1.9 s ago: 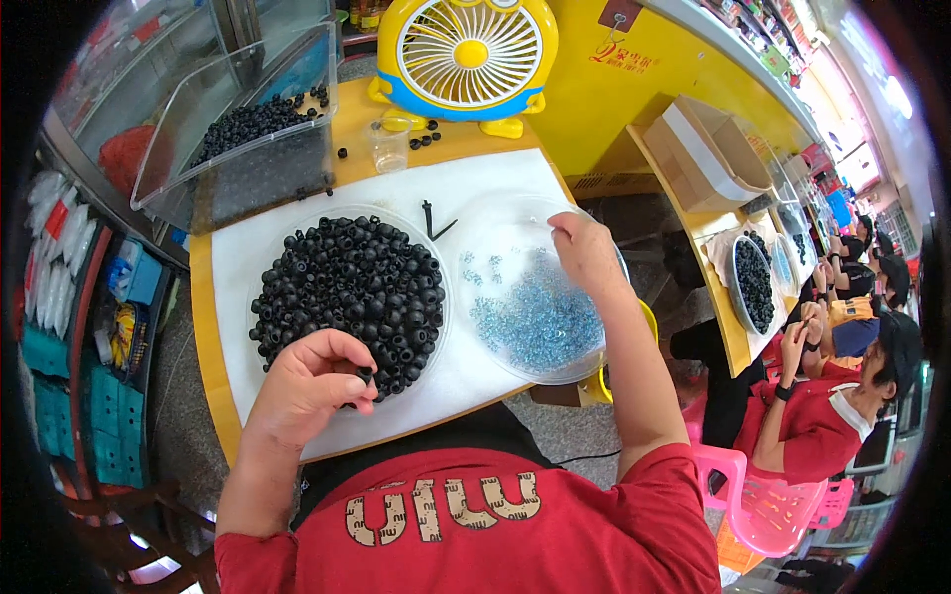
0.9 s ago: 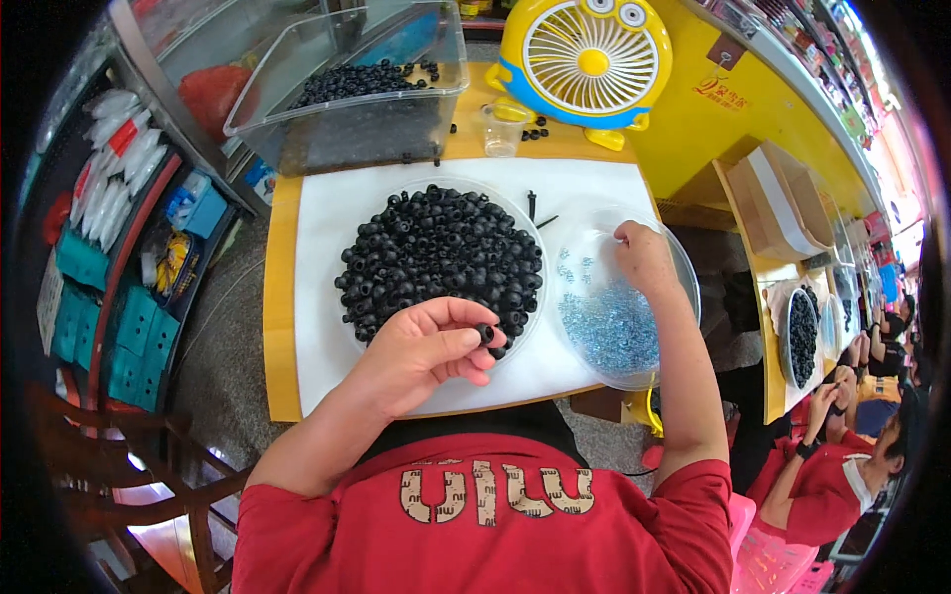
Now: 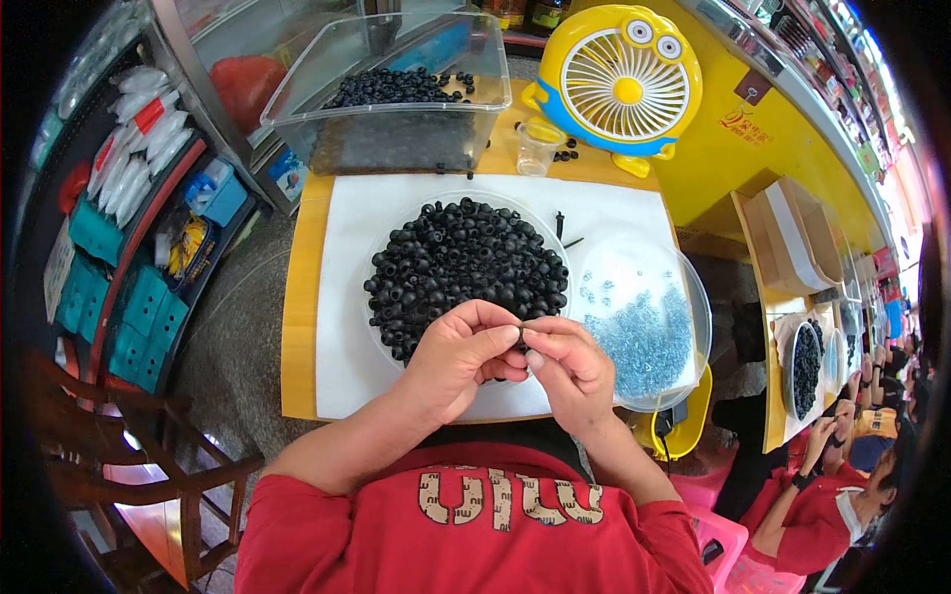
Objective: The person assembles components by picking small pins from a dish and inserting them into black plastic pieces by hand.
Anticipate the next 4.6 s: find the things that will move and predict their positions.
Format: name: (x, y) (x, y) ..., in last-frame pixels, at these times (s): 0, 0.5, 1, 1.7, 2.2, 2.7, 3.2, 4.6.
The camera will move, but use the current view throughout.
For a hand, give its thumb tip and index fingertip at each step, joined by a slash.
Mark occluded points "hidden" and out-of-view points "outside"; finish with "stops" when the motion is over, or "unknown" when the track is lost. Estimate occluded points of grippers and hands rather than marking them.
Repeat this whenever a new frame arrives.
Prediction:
black plastic bead housing: (520, 337) (436, 348) (428, 349) (436, 329) (487, 336) (503, 349) (504, 343) (519, 347)
small black plastic insert: hidden hidden hidden (469, 266) (491, 320) (509, 345) hidden hidden
left hand: (511, 324)/(516, 318) (435, 348)/(441, 329) (426, 348)/(433, 331) (436, 331)/(439, 314) (483, 335)/(484, 318) (498, 349)/(497, 318) (504, 344)/(497, 313) (515, 346)/(508, 316)
right hand: (533, 352)/(532, 336) (481, 260)/(474, 248) (482, 261)/(481, 253) (486, 266)/(476, 255) (505, 328)/(501, 311) (531, 350)/(516, 337) (522, 348)/(519, 331) (530, 356)/(533, 330)

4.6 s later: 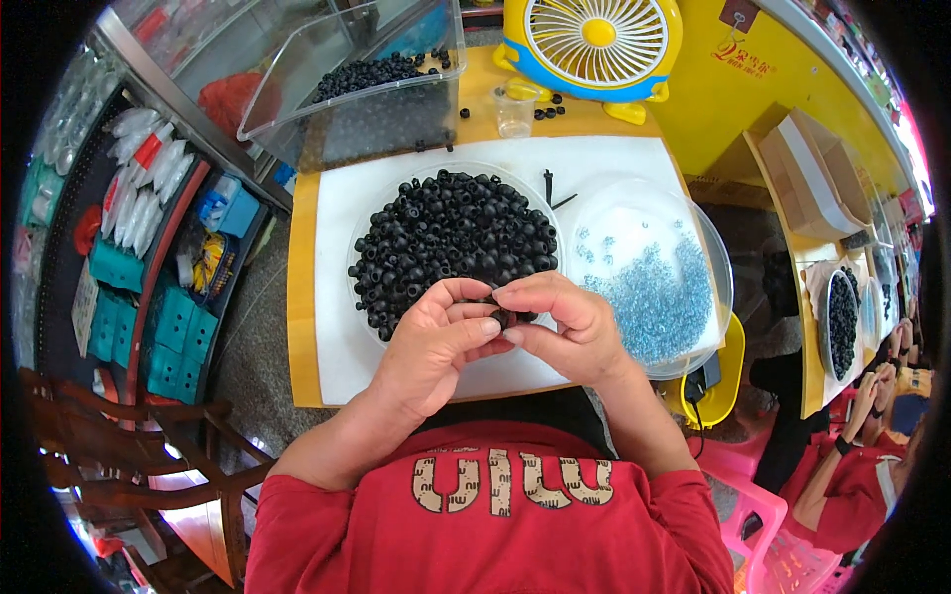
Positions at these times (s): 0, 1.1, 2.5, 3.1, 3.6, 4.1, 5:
black plastic bead housing: hidden hidden (453, 287) (495, 311) (512, 322) (510, 326) (454, 359)
small bluish metal pin: hidden hidden hidden hidden (586, 297) (518, 332) hidden
left hand: (496, 318)/(489, 286) (326, 91)/(323, 71) (449, 279)/(460, 264) (494, 317)/(501, 294) (512, 325)/(517, 304) (515, 330)/(516, 299) (454, 353)/(457, 345)
right hand: (515, 327)/(512, 299) (662, 283)/(663, 259) (663, 253)/(660, 242) (658, 245)/(661, 237) (598, 289)/(595, 282) (533, 331)/(533, 324) (495, 239)/(479, 230)

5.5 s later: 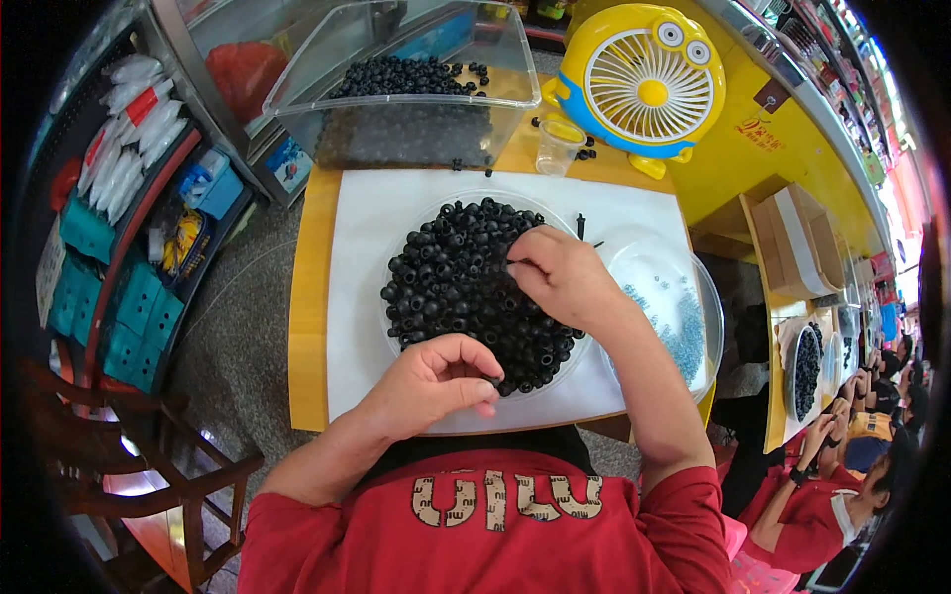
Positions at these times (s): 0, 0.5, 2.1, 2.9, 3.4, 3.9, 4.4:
black plastic bead housing: (489, 382) (514, 346) (556, 374) (514, 308) hidden hidden hidden
small black plastic insert: (507, 264) (525, 333) hidden hidden hidden hidden hidden
left hand: (496, 385)/(498, 374) (516, 350)/(510, 309) (553, 375)/(548, 334) (506, 299)/(511, 272) (515, 242)/(516, 225) (504, 247)/(507, 234) (517, 272)/(527, 254)
right hand: (523, 267)/(521, 259) (548, 337)/(531, 321) (554, 391)/(564, 355) (617, 374)/(624, 330) (700, 334)/(698, 321) (660, 307)/(655, 297) (669, 306)/(669, 297)

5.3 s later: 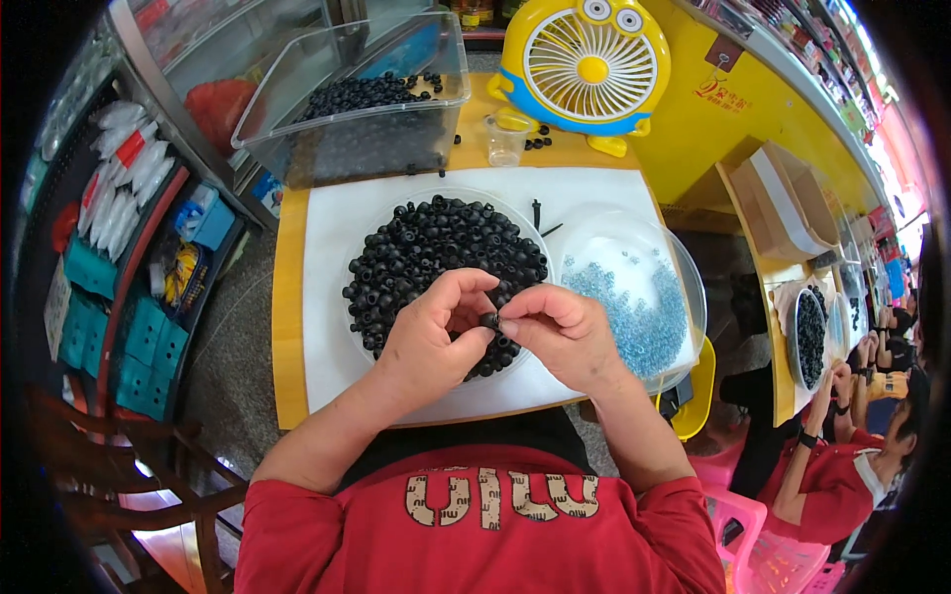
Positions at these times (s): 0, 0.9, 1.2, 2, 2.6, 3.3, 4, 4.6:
black plastic bead housing: (489, 321) (451, 374) (443, 375) (481, 343) (499, 353) (503, 368) (508, 355) (509, 355)
small black plastic insert: hidden hidden hidden (480, 321) (509, 340) hidden hidden hidden
left hand: (491, 327)/(494, 282) (453, 376)/(456, 361) (446, 380)/(448, 365) (477, 346)/(476, 324) (501, 357)/(486, 321) (504, 369)/(494, 331) (500, 350)/(495, 314) (507, 354)/(495, 313)
right hand: (513, 323)/(511, 312) (494, 245)/(487, 235) (496, 244)/(487, 237) (492, 326)/(483, 312) (525, 351)/(521, 335) (530, 358)/(513, 352) (520, 362)/(514, 334) (514, 371)/(512, 334)

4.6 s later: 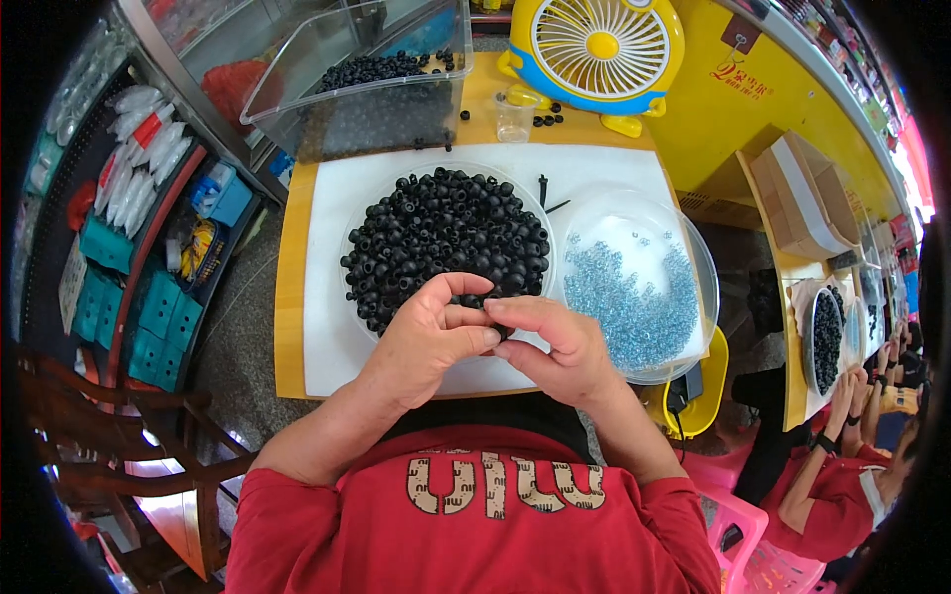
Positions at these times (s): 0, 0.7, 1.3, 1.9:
left hand: (497, 327)/(489, 285) (506, 319)/(492, 279) (504, 329)/(508, 328) (339, 57)/(335, 49)
right hand: (505, 346)/(503, 305) (513, 340)/(513, 302) (510, 336)/(510, 308) (673, 272)/(676, 256)

